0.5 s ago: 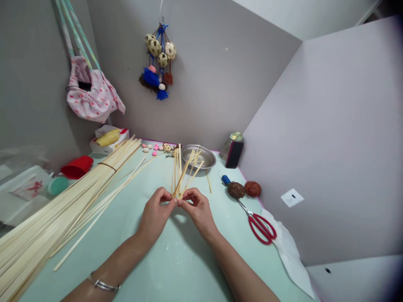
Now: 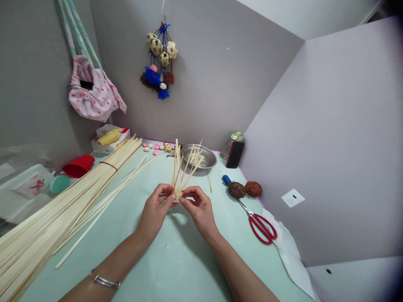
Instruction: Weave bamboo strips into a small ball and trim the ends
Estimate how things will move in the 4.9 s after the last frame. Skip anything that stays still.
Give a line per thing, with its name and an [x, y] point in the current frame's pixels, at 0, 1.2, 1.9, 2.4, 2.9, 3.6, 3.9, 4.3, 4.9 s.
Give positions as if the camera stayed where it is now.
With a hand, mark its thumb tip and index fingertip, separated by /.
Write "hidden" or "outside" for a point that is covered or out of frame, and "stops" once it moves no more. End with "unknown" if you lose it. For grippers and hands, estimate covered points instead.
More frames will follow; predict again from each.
left hand: [177, 193]/[174, 192] [178, 196]/[175, 196] [177, 195]/[174, 193] [176, 195]/[174, 193] [176, 196]/[172, 198] [175, 193]/[171, 193] [178, 193]/[174, 192] [178, 193]/[175, 191] [176, 187]/[184, 186]
right hand: [180, 198]/[185, 194] [179, 199]/[183, 194] [181, 197]/[184, 196] [178, 199]/[181, 199] [176, 200]/[179, 200] [181, 199]/[183, 189] [181, 199]/[184, 191] [180, 199]/[181, 189] [185, 198]/[176, 186]

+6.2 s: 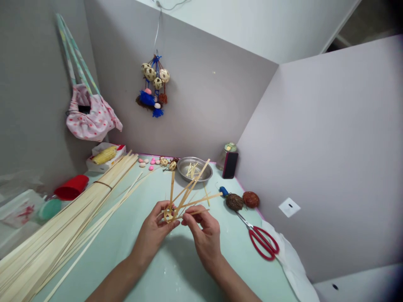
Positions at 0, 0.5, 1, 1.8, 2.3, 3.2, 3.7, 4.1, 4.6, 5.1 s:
woven bamboo ball with loose strip ends: [170, 213] [169, 212] [174, 214] [174, 217] [168, 215] [168, 220] [168, 222] [166, 219] [169, 223] [167, 218]
red-handled scissors: [257, 235] [257, 235] [257, 235] [257, 235] [250, 229] [220, 246] [213, 239] [215, 247] [216, 244] [220, 248]
left hand: [182, 219]/[175, 207] [179, 217]/[173, 206] [180, 216]/[180, 206] [181, 217]/[179, 212] [178, 213]/[174, 213] [179, 215]/[176, 216] [182, 218]/[177, 220] [180, 216]/[174, 217] [183, 219]/[177, 221] [179, 214]/[175, 216]
right hand: [185, 214]/[184, 216] [179, 226]/[172, 224] [189, 207]/[185, 211] [184, 214]/[186, 208] [251, 231]/[244, 228] [217, 245]/[205, 235] [208, 232]/[199, 231] [210, 241]/[200, 238] [212, 234]/[202, 236] [214, 244]/[212, 238]

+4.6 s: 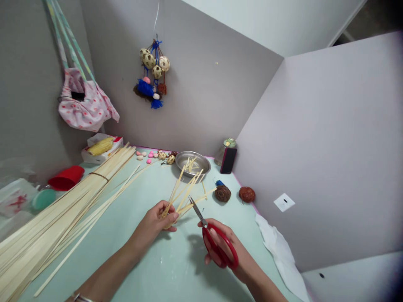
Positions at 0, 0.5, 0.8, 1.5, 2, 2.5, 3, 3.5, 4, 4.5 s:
woven bamboo ball with loose strip ends: [166, 215] [164, 210] [167, 209] [170, 206] [170, 206] [170, 204] [173, 204] [170, 202] [170, 201] [174, 201]
red-handled scissors: [213, 236] [217, 240] [215, 249] [227, 242] stops
left hand: [180, 212]/[174, 213] [176, 207]/[172, 208] [177, 206]/[175, 204] [178, 209]/[179, 200] [179, 208]/[179, 202] [177, 205]/[174, 196] [179, 212]/[176, 196] [177, 208]/[172, 195] [177, 207]/[172, 197] [177, 210]/[175, 197]
right hand: [209, 226]/[199, 228] [210, 235]/[208, 230] [221, 238]/[215, 238] [182, 201]/[179, 193] [183, 198]/[179, 193] [188, 196]/[184, 190] [187, 197]/[180, 195] [183, 206]/[173, 202] [182, 200]/[175, 199] [187, 195]/[180, 196]

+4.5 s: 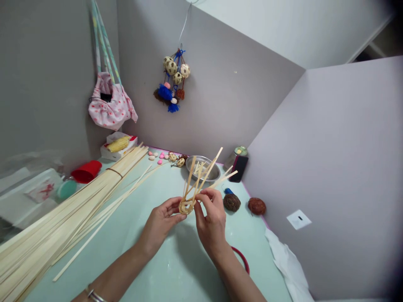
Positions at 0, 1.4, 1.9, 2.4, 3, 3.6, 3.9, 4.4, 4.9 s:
woven bamboo ball with loose strip ends: [186, 205] [189, 213] [189, 210] [186, 204] [184, 202] [186, 208] [186, 211] stops
left hand: [189, 214]/[187, 201] [193, 221]/[196, 206] [191, 215]/[188, 203] [182, 202]/[183, 198] [178, 199]/[182, 191] [182, 204]/[184, 200] [182, 208]/[185, 202] [183, 210]/[187, 206] [185, 208]/[188, 206]
right hand: [199, 201]/[193, 200] [202, 209]/[197, 215] [200, 205]/[196, 210] [198, 207]/[187, 201] [191, 202]/[187, 199] [195, 206]/[188, 203] [194, 211]/[190, 206] [197, 212]/[193, 209] [195, 211]/[193, 214]

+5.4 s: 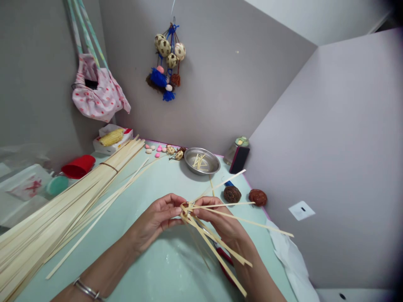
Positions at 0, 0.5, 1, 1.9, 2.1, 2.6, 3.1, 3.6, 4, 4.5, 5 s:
left hand: [184, 208]/[186, 204] [184, 205]/[188, 203] [183, 201]/[184, 199] [180, 199]/[183, 194] [182, 202]/[185, 193] [184, 205]/[188, 197] [184, 205]/[189, 198] [184, 205]/[188, 197] [181, 202]/[184, 196] [184, 206]/[186, 200] [184, 207]/[187, 200]
right hand: [194, 211]/[195, 214] [195, 209]/[200, 215] [193, 204]/[196, 211] [193, 202]/[187, 203] [196, 202]/[192, 204] [195, 208]/[194, 213] [192, 204]/[198, 214] [192, 201]/[192, 209] [191, 200]/[189, 202] [193, 202]/[187, 206] [194, 201]/[188, 206]

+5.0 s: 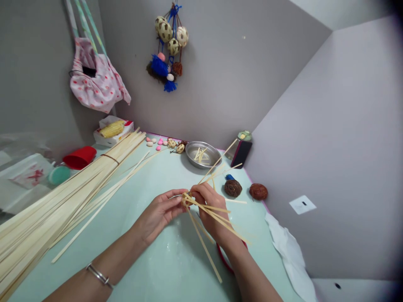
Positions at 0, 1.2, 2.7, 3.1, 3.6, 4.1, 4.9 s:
right hand: [195, 193]/[189, 197] [191, 194]/[186, 194] [200, 188]/[193, 187] [196, 189]/[189, 190] [196, 191]/[189, 193] [196, 191]/[190, 195] [195, 195]/[192, 201]

